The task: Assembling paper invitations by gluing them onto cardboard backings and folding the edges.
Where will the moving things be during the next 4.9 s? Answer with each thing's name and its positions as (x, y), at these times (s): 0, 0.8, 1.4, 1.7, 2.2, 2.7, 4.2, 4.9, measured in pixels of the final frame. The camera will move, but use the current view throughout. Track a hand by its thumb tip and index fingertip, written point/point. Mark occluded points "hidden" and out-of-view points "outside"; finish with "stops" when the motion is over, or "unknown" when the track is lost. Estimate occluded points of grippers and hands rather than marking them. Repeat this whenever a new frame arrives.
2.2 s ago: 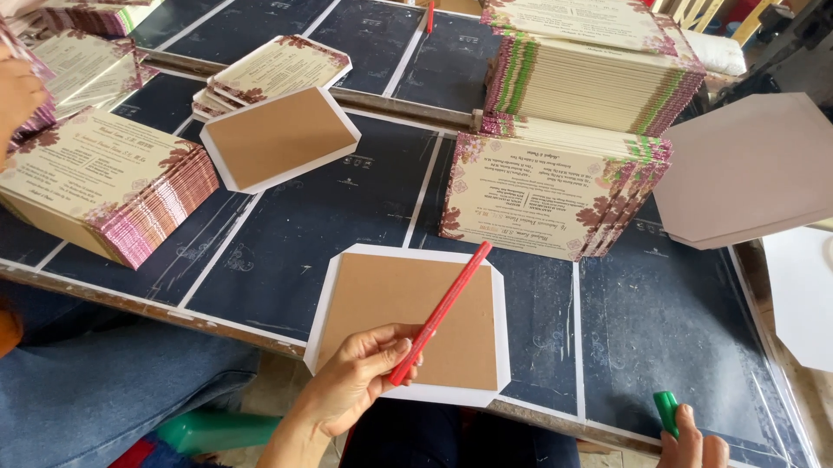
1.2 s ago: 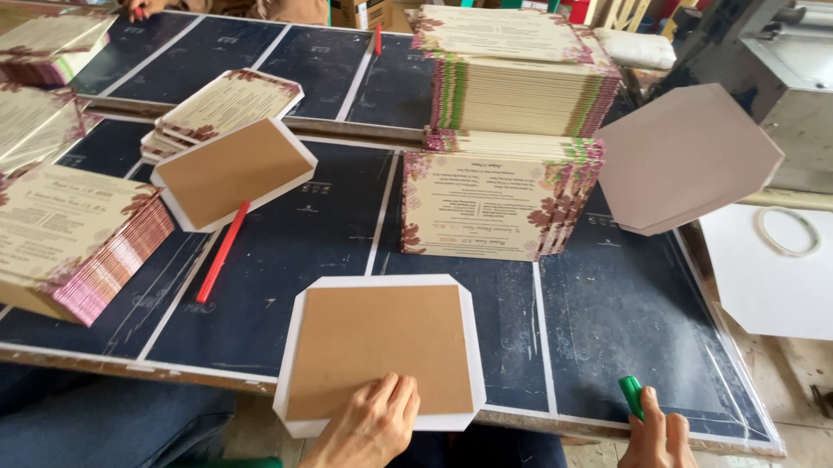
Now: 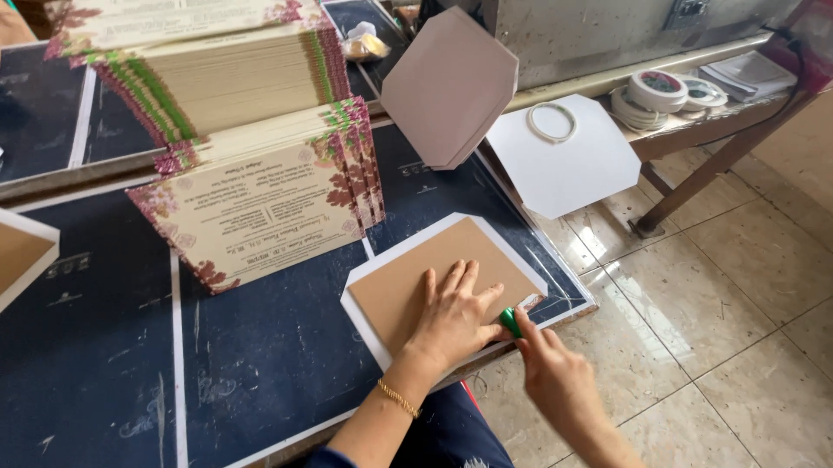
green marker: (513, 324) (450, 382) (400, 392) (456, 407) (562, 364) (513, 344) (462, 396) (521, 407)
floral invitation with cardboard backing: (444, 291) (437, 296) (440, 299) (451, 311) (443, 313) (448, 284) (450, 284) (488, 324)
left hand: (505, 339)/(500, 290) (411, 366)/(421, 340) (385, 347)/(414, 327) (412, 341)/(405, 315) (487, 394)/(472, 381) (494, 347)/(490, 295) (420, 286)/(419, 261) (472, 364)/(454, 350)
right hand: (530, 343)/(523, 312) (479, 403)/(450, 347) (431, 429)/(406, 375) (454, 410)/(447, 381) (533, 356)/(532, 340) (532, 353)/(533, 318) (459, 400)/(457, 356) (518, 408)/(511, 369)

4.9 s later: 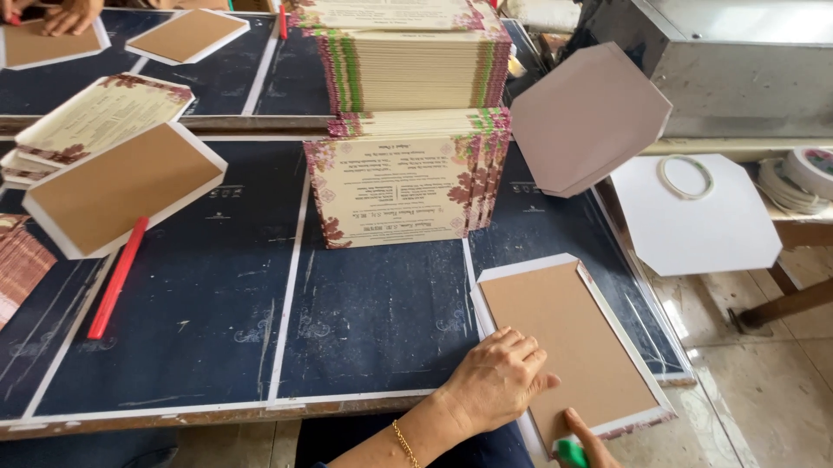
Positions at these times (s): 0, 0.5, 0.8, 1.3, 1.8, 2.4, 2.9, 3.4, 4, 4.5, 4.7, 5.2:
green marker: (571, 452) (664, 410) (674, 391) (630, 343) (555, 359) (476, 371) (601, 429) (613, 431) (644, 376) (612, 356) (523, 371) (517, 366)
floral invitation with cardboard backing: (570, 355) (560, 351) (555, 339) (538, 306) (536, 305) (539, 304) (534, 336) (535, 332) (544, 318) (544, 301) stops
left hand: (561, 384)/(539, 366) (538, 395)/(533, 396) (546, 409)/(545, 362) (575, 362)/(547, 307) (507, 370)/(513, 325) (487, 298)/(505, 299) (508, 433)/(500, 353) (513, 419)/(496, 380) (535, 366)/(540, 339) (543, 339)/(555, 321) (531, 333)/(554, 321) (511, 327)/(550, 324)
right hand: (568, 452)/(571, 411) (682, 353)/(671, 345) (629, 386)/(636, 373) (630, 366)/(634, 336) (576, 413)/(565, 343) (498, 419)/(482, 358) (579, 432)/(592, 397) (576, 430)/(598, 406) (638, 388)/(650, 374) (608, 383)/(619, 347) (572, 407)/(547, 360) (556, 409)/(535, 353)

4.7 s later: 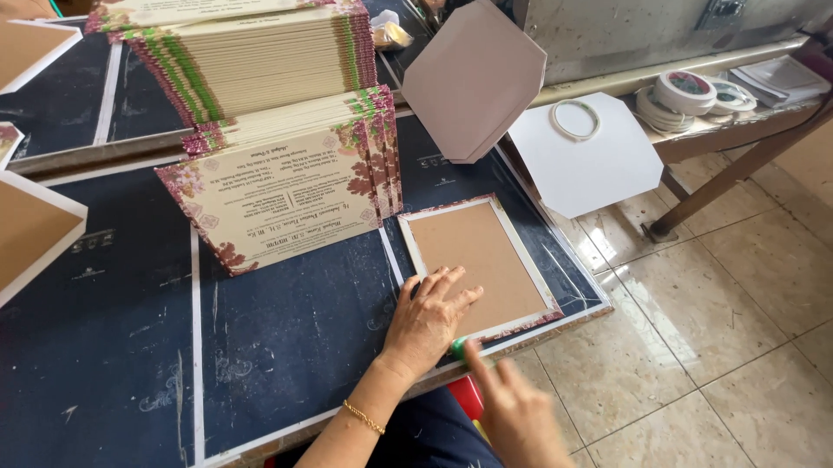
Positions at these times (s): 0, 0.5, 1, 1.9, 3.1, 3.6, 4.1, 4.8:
green marker: (462, 350) (457, 346) (585, 303) (580, 295) hidden hidden (587, 288) (555, 306)
floral invitation with cardboard backing: (476, 270) (476, 276) (463, 305) (313, 199) (307, 192) stops
floral invitation with cardboard backing: (23, 237) (23, 237) (23, 237) (23, 237) (23, 237) outside outside (109, 441)
left hand: (461, 312)/(480, 294) (442, 311)/(477, 296) (490, 371)/(479, 375) (281, 242)/(200, 217) outside (14, 292)/outside (167, 298)/(106, 320) (208, 462)/(221, 434)
right hand: (513, 370)/(481, 333) (501, 375)/(470, 328) (587, 324)/(590, 295) (587, 314)/(586, 285) unknown

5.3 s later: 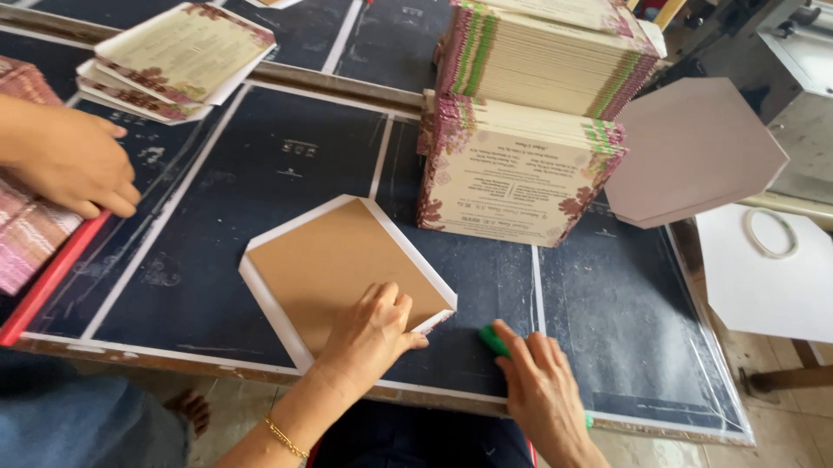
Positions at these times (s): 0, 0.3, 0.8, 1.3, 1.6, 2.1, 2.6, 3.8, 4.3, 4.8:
green marker: (498, 343) (463, 304) (430, 277) (379, 342) (421, 307) (358, 410) (539, 415) (528, 342) (508, 350) (421, 438)
floral invitation with cardboard backing: (346, 281) (336, 280) (325, 279) (325, 278) (325, 278) (344, 294) (430, 357) (444, 313) (441, 316) (458, 330)
left hand: (424, 346)/(399, 321) (414, 330)/(394, 298) (402, 339)/(384, 301) (361, 366)/(351, 336) (332, 359)/(353, 330) (304, 291)/(306, 269) (430, 412)/(422, 410) (428, 408)/(448, 343) (391, 359)/(422, 342) (419, 327)/(422, 299)
right hand: (503, 360)/(498, 324) (471, 318)/(462, 291) (439, 289)/(427, 264) (410, 366)/(377, 330) (447, 344)/(420, 292) (377, 392)/(373, 392) (540, 409)/(529, 403) (533, 367)/(532, 332) (510, 375)/(518, 339) (423, 420)/(429, 402)

